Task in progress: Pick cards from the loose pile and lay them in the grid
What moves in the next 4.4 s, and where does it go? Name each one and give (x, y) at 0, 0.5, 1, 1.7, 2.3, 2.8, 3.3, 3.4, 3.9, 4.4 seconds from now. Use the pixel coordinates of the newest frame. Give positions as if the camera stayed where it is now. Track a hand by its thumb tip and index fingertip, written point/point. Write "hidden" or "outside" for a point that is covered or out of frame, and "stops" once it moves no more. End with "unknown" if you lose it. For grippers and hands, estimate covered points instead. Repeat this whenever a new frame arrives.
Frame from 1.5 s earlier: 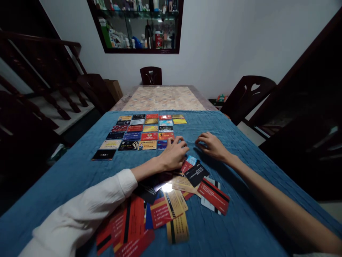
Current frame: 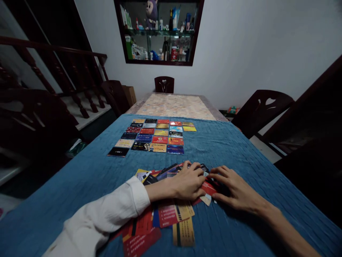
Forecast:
red card with black stripe: (209, 187) (209, 187) (207, 174) (206, 172) (208, 170) (214, 164) (202, 167) (200, 167) (196, 167) (195, 168)
left hand: (206, 193)/(204, 182) (208, 192)/(200, 184) (205, 180)/(199, 179) (197, 173)/(201, 173) (195, 172)/(202, 173) (197, 165)/(203, 161) (194, 166)/(197, 167) (192, 167)/(195, 167) (185, 167)/(189, 164) (185, 169)/(192, 162)
right hand: (211, 194)/(206, 179) (212, 194)/(205, 181) (217, 179)/(211, 179) (216, 177)/(209, 168) (220, 172)/(217, 172) (218, 161)/(215, 161) (201, 163)/(197, 162) (200, 164)/(195, 162) (205, 172)/(198, 164) (204, 175)/(197, 161)

